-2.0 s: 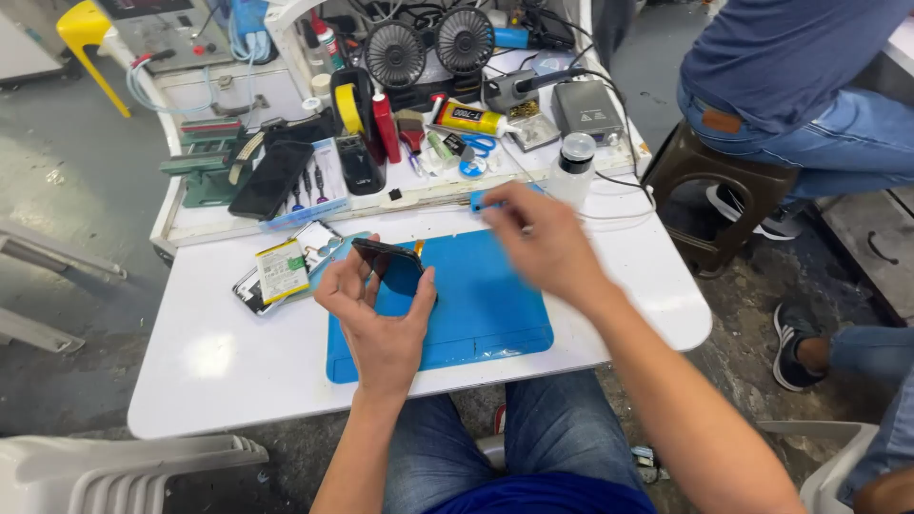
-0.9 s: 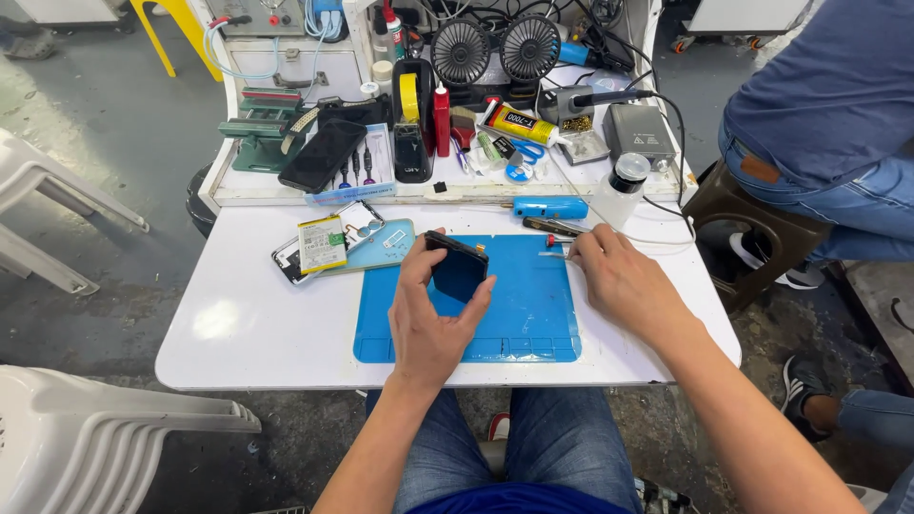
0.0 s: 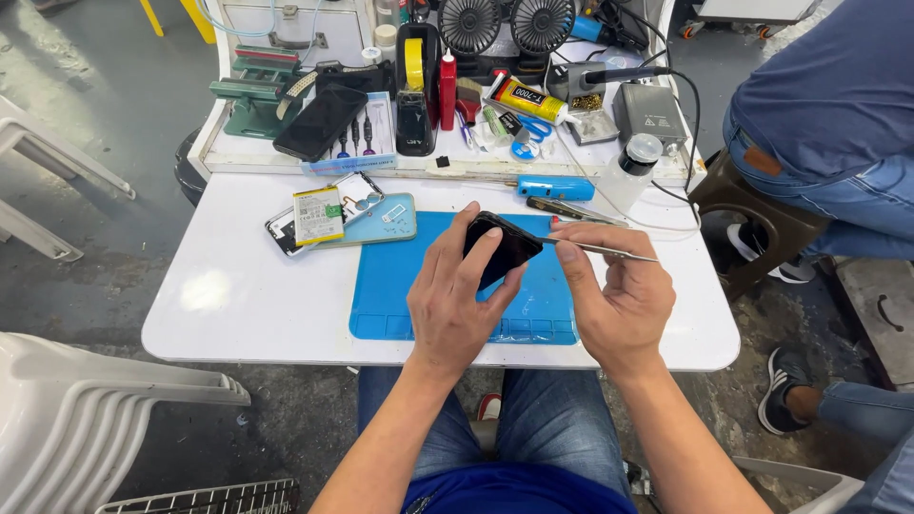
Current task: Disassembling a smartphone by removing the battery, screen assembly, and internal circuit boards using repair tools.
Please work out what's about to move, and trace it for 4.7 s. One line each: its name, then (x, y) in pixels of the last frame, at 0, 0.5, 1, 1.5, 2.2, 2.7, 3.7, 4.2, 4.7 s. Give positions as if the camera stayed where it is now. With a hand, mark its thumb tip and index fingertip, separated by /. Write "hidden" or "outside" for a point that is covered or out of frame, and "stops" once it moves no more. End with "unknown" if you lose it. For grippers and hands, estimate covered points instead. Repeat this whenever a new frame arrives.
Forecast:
phone display panel with orange flex cable: (503, 251) (505, 251) (501, 250) (501, 253) (488, 250) (523, 239) (529, 247) (502, 255) (510, 259)
black and silver phone midframe: (510, 233) (511, 232) (507, 231) (508, 235) (495, 231) (526, 226) (529, 237) (511, 235) (522, 237)
thin metal pry tool: (603, 250) (586, 259) (550, 259) (581, 271) (579, 244) (613, 248) (682, 227) (576, 218) (590, 225)
left hand: (523, 262)/(501, 230) (521, 262)/(502, 230) (519, 262)/(500, 230) (517, 263)/(496, 231) (513, 265)/(502, 229) (547, 263)/(532, 229) (546, 268)/(510, 221) (539, 268)/(489, 207) (542, 277)/(492, 210)
right hand: (565, 241)/(576, 239) (554, 247)/(564, 242) (545, 256)/(537, 255) (541, 250)/(546, 250) (544, 239)/(545, 232) (583, 244)/(590, 233) (650, 242)/(633, 237) (532, 223)/(544, 236) (543, 226)/(562, 242)

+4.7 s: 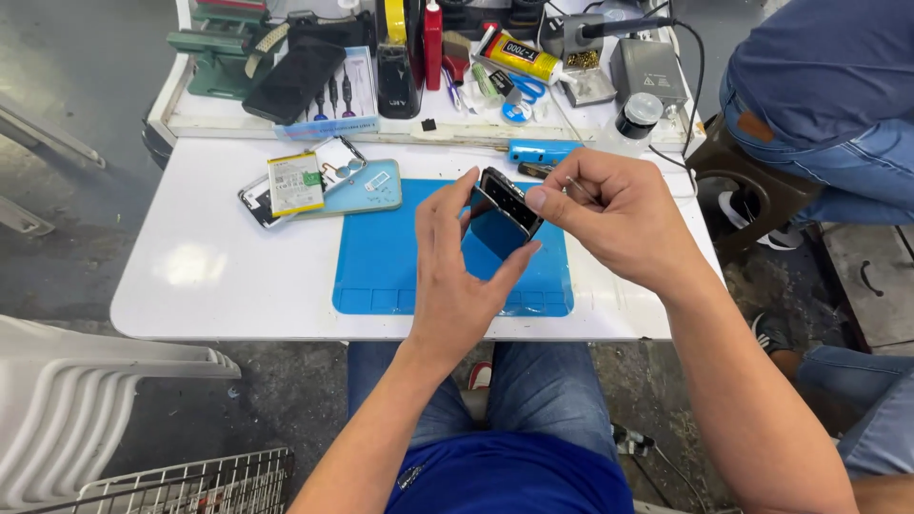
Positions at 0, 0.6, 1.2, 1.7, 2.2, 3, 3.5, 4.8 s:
phone display panel with orange flex cable: (497, 228) (462, 241) (431, 249) (419, 277) stops
black and silver phone midframe: (510, 204) (511, 213) (542, 199) (537, 247) stops
thin metal pry tool: (583, 191) (581, 189) (629, 161) (630, 188) (631, 210) hidden hidden hidden
yellow-edged phone battery: (296, 183) (296, 183) (296, 183) (296, 183) (289, 195) (212, 219) (214, 214) (227, 200)
white phone back housing: (301, 181) (301, 181) (301, 181) (301, 181) (300, 189) (222, 214) (224, 208) (238, 196)
left hand: (531, 247)/(478, 175) (489, 273)/(432, 201) (435, 271)/(368, 206) (330, 252)/(314, 228) (285, 231)/(272, 175) (212, 260)/(183, 202) (210, 254)/(185, 192) (224, 239)/(201, 177)
right hand: (532, 192)/(553, 209) (533, 190)/(551, 211) (602, 161)/(602, 177) (617, 226)/(613, 269) (614, 205)/(601, 244) (401, 205)/(403, 154) (410, 212)/(409, 154) (396, 221)/(391, 163)

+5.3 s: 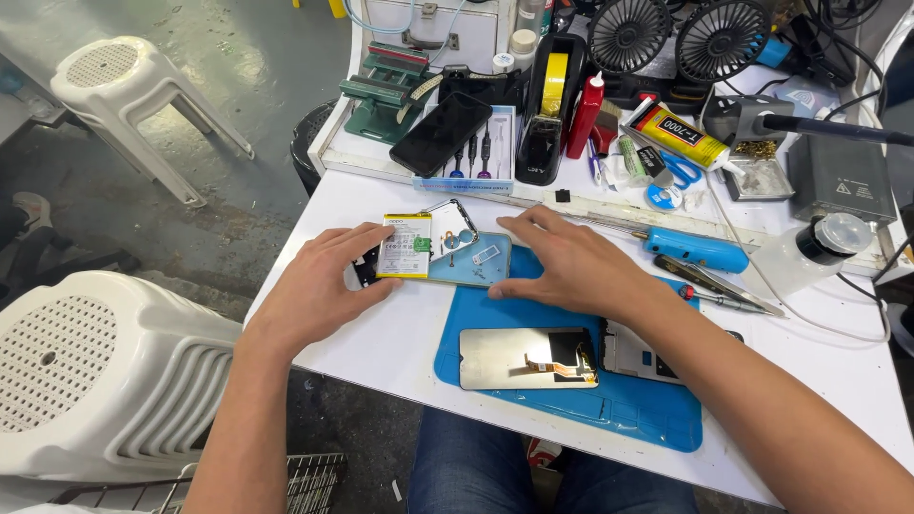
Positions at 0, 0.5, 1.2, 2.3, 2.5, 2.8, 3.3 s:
thin metal pry tool: hidden hidden (717, 300) hidden hidden (809, 470) (833, 462)
left hand: (393, 284)/(393, 224) (409, 285)/(405, 230) (421, 305)/(411, 303) (536, 505)/(543, 492) outside outside outside
right hand: (495, 286)/(504, 219) (598, 298)/(586, 260) (744, 303)/(704, 287) (785, 404)/(744, 393) (785, 405)/(745, 393) (778, 421)/(744, 404) (790, 413)/(757, 402)

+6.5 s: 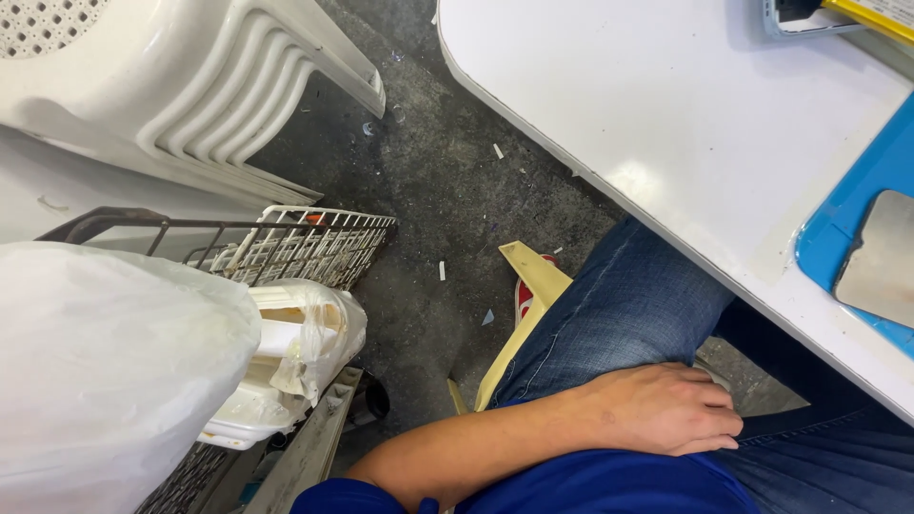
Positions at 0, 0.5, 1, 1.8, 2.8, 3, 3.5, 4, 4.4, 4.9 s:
yellow-edged phone battery: (874, 11) (874, 11) (874, 11) (874, 11) (874, 11) (874, 11) outside outside outside outside
left hand: (735, 447)/(713, 431) (743, 434)/(727, 418) (732, 401)/(733, 391) outside/(687, 491) (683, 386)/(693, 374) outside outside outside unknown

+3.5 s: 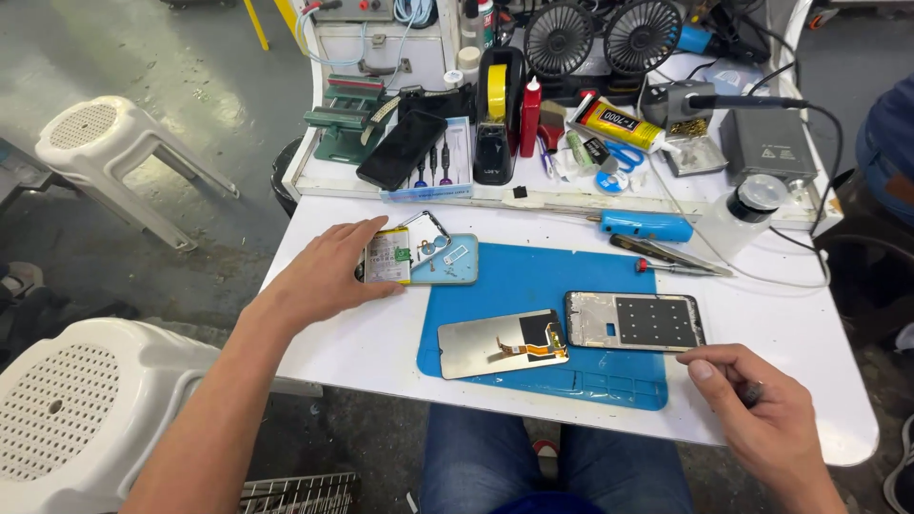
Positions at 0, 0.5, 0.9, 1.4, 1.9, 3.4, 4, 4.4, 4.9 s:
thin metal pry tool: (748, 391) (763, 385) hidden hidden hidden (616, 236) (614, 244) (608, 244) (600, 243)
yellow-edged phone battery: (388, 256) (369, 228) (409, 207) (529, 191) (524, 246) stops
black motherboard cover with camera lenses: hidden (388, 256) (388, 256) (388, 256) (388, 256) (390, 252) (372, 237) (372, 217) (384, 213)
small black speaker module: hidden hidden hidden hidden (357, 282) (548, 251) (546, 255) (540, 260) (529, 255)
left hand: (402, 291)/(385, 220) (373, 250)/(371, 198) (362, 190)/(437, 185) (391, 225)/(401, 216) (356, 269)/(358, 251) (390, 271)/(399, 240) (368, 226)/(383, 214) (358, 202)/(366, 196) (358, 207)/(372, 189)
right hand: (699, 365)/(683, 365) (708, 356)/(689, 357) (537, 267)/(533, 260) (512, 228)/(535, 181) (516, 267)/(536, 231) (573, 245)/(567, 243) (574, 250)/(566, 249) (562, 249)/(555, 248) (555, 252)/(545, 248)

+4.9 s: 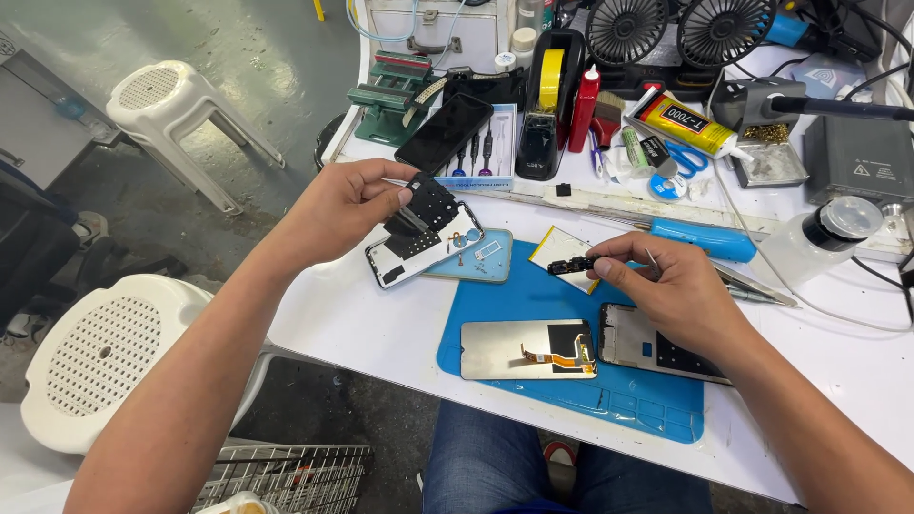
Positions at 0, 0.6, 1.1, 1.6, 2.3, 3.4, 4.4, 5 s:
thin metal pry tool: (651, 261) (659, 259) (672, 261) (651, 264) (677, 248) stops
white phone back housing: (424, 244) (424, 244) (424, 244) (424, 244) (421, 238) (389, 219) (418, 244) (418, 240)
black motherboard cover with camera lenses: (423, 206) (487, 240) (516, 240) (551, 249) (592, 216) (593, 217) (589, 220) (590, 224)
small black speaker module: (570, 266) (577, 272) (581, 235) (567, 283) (587, 254) stops
left hand: (397, 199)/(412, 180) (461, 236)/(473, 208) (493, 251)/(502, 246) (551, 272)/(555, 293) (414, 283)/(396, 224) (393, 268)/(315, 213) (417, 287)/(392, 221) (418, 277)/(409, 197)
right hand: (599, 265)/(588, 259) (602, 259)/(593, 252) (607, 260)/(604, 245) (595, 269)/(588, 268) (621, 246)/(637, 243) (621, 248)/(639, 243) (620, 247)/(633, 248) (623, 249)/(621, 251)

